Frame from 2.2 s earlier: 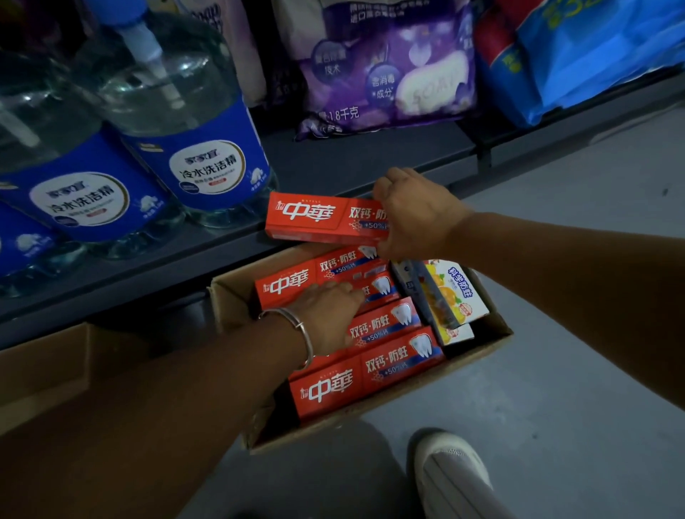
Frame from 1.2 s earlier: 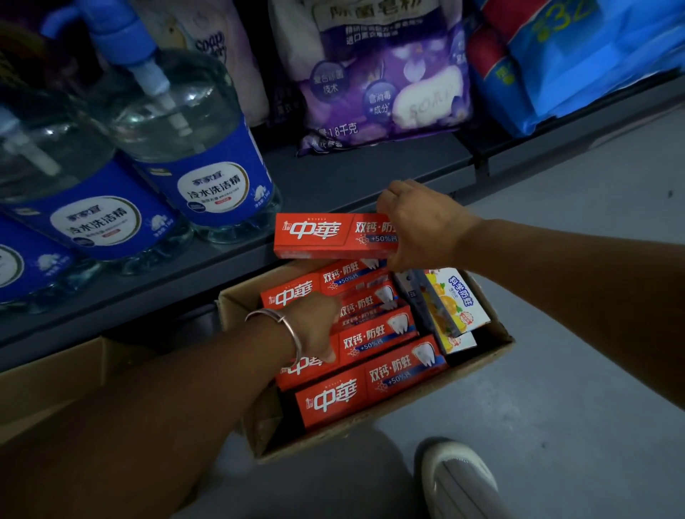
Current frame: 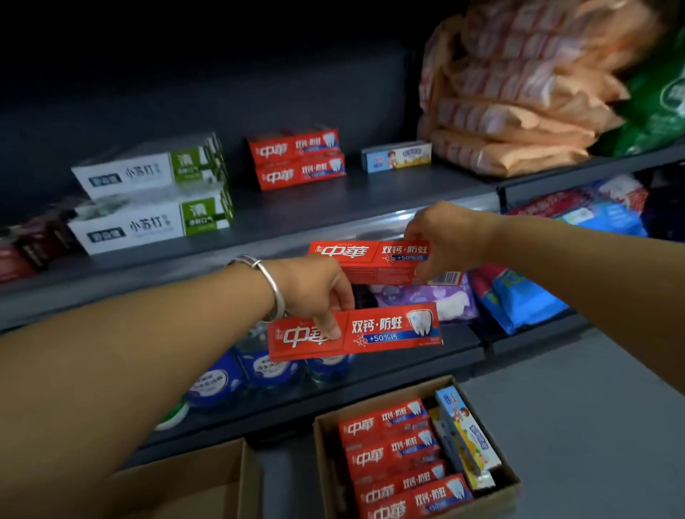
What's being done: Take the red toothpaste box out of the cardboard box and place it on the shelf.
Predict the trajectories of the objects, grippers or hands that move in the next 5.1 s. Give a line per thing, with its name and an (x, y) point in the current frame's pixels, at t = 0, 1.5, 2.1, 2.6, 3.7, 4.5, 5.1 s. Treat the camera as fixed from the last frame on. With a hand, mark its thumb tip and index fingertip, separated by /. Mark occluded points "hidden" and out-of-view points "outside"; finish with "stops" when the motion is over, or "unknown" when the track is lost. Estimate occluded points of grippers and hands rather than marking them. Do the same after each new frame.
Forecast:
red toothpaste box: (383, 262) (309, 154) (307, 172) (307, 175) stops
red toothpaste box: (354, 331) (296, 188) (297, 193) (299, 191) (303, 158) (295, 153) (294, 153)
left hand: (336, 339)/(352, 312) (286, 192)/(297, 179) (287, 197)/(297, 182) (290, 194)/(300, 179) (285, 157)/(288, 128) (284, 189)/(292, 185) (287, 190)/(296, 187)
right hand: (412, 276)/(411, 251) (326, 168)/(317, 144) (315, 161)/(309, 152) (322, 165)/(314, 149) (310, 147)/(304, 141) (307, 142)/(305, 131) (310, 141)/(307, 138)

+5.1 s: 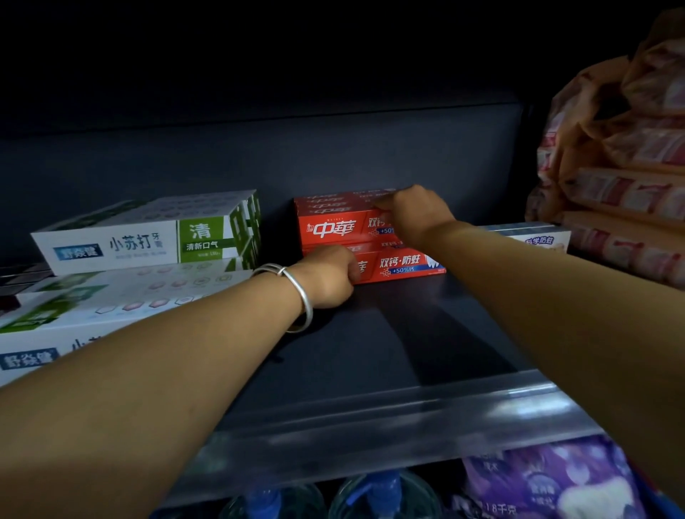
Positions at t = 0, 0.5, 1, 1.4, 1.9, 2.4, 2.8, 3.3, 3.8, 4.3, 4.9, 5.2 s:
left hand: (346, 284)/(359, 278) (368, 294)/(368, 279) (479, 458)/(477, 396) outside outside outside outside outside outside outside outside outside
right hand: (386, 211)/(379, 207) (417, 264)/(404, 251) (565, 479)/(531, 420) outside outside outside outside outside outside outside outside outside

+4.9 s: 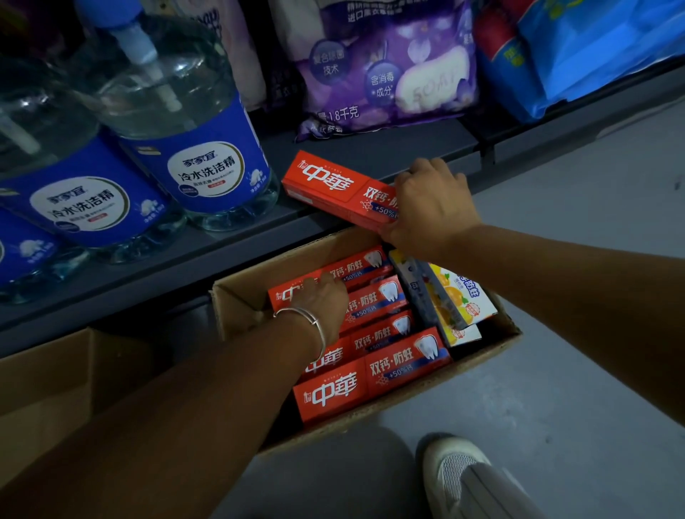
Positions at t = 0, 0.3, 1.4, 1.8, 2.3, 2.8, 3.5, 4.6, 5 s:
red toothpaste box: (351, 195) (355, 198) outside hidden hidden hidden outside outside outside
red toothpaste box: (345, 308) (344, 305) (282, 192) hidden hidden hidden hidden hidden hidden
left hand: (329, 325)/(336, 287) (332, 335)/(335, 289) (224, 248)/(244, 151) unknown
right hand: (367, 227)/(391, 181) (372, 228)/(397, 186) (358, 17)/outside unknown

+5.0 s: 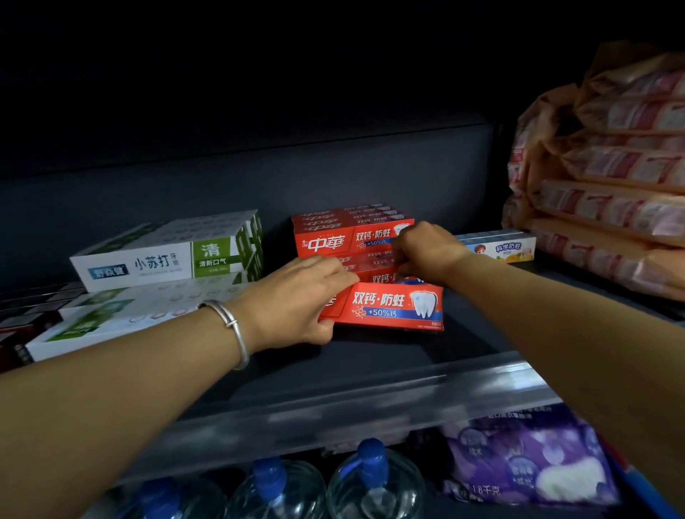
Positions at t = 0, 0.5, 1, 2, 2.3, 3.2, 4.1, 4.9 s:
red toothpaste box: (369, 275) (371, 282) (374, 292) (361, 284) (359, 284) (377, 296) stops
red toothpaste box: (367, 305) (372, 302) (377, 270) (350, 248) (350, 248) (357, 251) stops
left hand: (345, 317)/(370, 265) (350, 319)/(374, 269) (342, 292)/(364, 242) (345, 302)/(354, 281) (347, 302)/(352, 282) (460, 464)/(454, 392) outside outside
right hand: (397, 269)/(394, 255) (367, 271)/(373, 281) (386, 260)/(367, 248) (379, 233)/(362, 222) (381, 235)/(364, 212) (511, 470)/(492, 412) outside outside

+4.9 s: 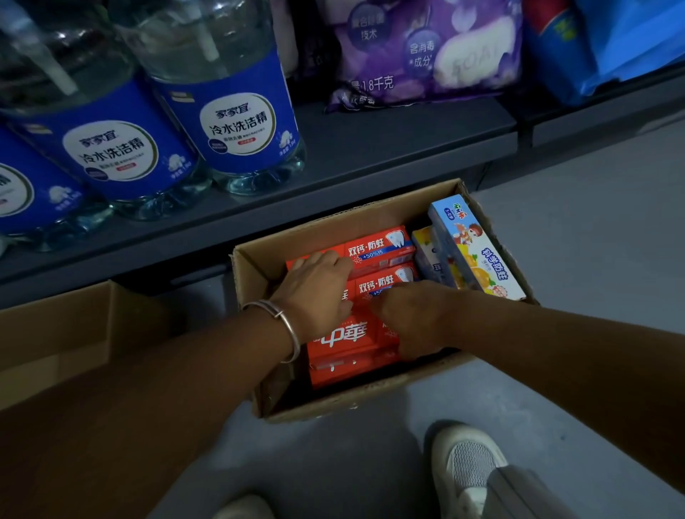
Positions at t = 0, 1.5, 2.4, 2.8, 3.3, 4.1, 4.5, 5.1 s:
red toothpaste box: (375, 330) (381, 205) (390, 166) (399, 24) hidden hidden hidden outside
red toothpaste box: hidden (362, 308) (371, 287) (343, 218) outside hidden hidden hidden
left hand: (360, 293)/(359, 260) (361, 322)/(368, 292) (360, 299)/(364, 268) (321, 230)/(332, 190) unknown
right hand: (389, 349)/(356, 303) (377, 232)/(378, 175) (399, 194)/(387, 133) (417, 73)/outside unknown

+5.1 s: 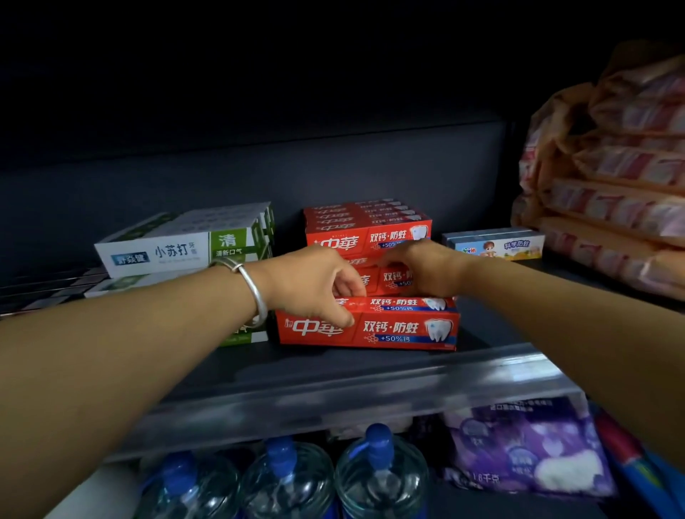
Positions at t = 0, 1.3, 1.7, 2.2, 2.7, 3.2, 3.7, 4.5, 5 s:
red toothpaste box: (367, 323) (371, 315) (373, 315) (379, 310) (377, 302) (377, 300) (380, 298) (375, 298) (375, 298)
left hand: (358, 321)/(371, 295) (363, 316)/(375, 294) (367, 314)/(378, 292) (374, 311)/(377, 283) (366, 300)/(367, 266) (359, 330)/(361, 329) (366, 333)/(368, 333) (453, 439)/(448, 383) outside
right hand: (390, 296)/(372, 268) (390, 274)/(380, 269) (387, 274)/(379, 269) (388, 282)/(377, 282) (396, 298)/(379, 273) (398, 291)/(386, 273) (403, 289)/(390, 269) (494, 406)/(468, 362) outside

